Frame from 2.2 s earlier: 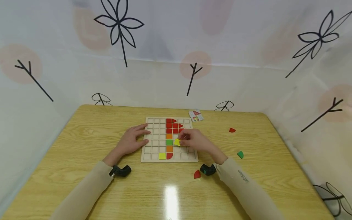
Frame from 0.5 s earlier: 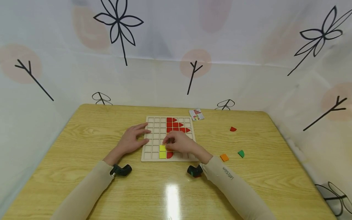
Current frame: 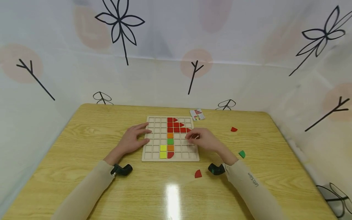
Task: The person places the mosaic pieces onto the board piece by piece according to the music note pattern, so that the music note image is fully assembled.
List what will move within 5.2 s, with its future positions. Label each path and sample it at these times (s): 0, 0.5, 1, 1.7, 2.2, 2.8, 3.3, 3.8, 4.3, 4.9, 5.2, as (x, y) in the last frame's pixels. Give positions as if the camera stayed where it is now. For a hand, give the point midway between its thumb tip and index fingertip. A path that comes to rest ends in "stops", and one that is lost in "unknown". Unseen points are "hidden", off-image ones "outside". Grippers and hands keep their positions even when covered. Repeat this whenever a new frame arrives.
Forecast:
orange square tile: (225, 158) (225, 158) (224, 157) (212, 146) (189, 141) (165, 140) (158, 145) (156, 148) stops
right hand: (192, 141) (222, 151) (228, 159) (217, 147) (195, 140) (171, 140) (163, 144) (162, 147) (161, 147) (167, 141) (181, 139)

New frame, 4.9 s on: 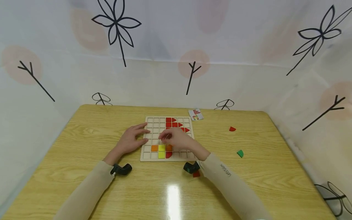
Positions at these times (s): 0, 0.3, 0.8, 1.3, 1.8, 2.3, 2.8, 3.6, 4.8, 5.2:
green quarter-circle tile: (240, 153) (240, 153) (240, 153) (240, 153) (239, 151) (239, 150) (235, 150) (217, 141) (166, 145) (156, 151)
right hand: (166, 141) (179, 139) (220, 143) (246, 150) (245, 151) (246, 150) (240, 151) (223, 143) (170, 144) (161, 150)

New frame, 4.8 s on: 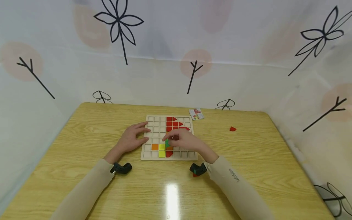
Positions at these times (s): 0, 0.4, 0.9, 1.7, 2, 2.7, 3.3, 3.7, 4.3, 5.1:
green quarter-circle tile: (167, 144) (157, 150) (154, 153) stops
right hand: (171, 143) (162, 149) (159, 153) (158, 155) (158, 155) (179, 142) (205, 160) (204, 171) (200, 175) (204, 174)

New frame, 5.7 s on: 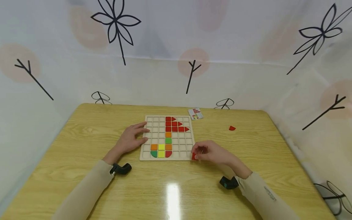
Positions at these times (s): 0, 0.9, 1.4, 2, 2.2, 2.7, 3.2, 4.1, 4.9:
red quarter-circle tile: (195, 156) (166, 138) (161, 140) stops
right hand: (198, 156) (170, 138) (165, 140) (165, 141) (164, 141) (165, 142) (172, 136) (241, 123) (238, 127)

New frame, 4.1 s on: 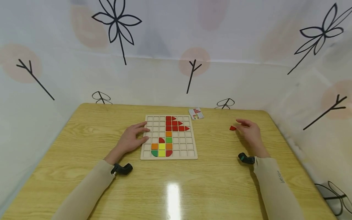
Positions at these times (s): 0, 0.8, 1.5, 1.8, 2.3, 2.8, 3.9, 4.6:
red quarter-circle tile: (233, 128) (232, 129) (234, 129) (223, 129) (197, 129) (173, 130) (155, 140) (155, 140)
right hand: (241, 123) (238, 127) (237, 130) (226, 130) (201, 130) (176, 132) (159, 140) (159, 140)

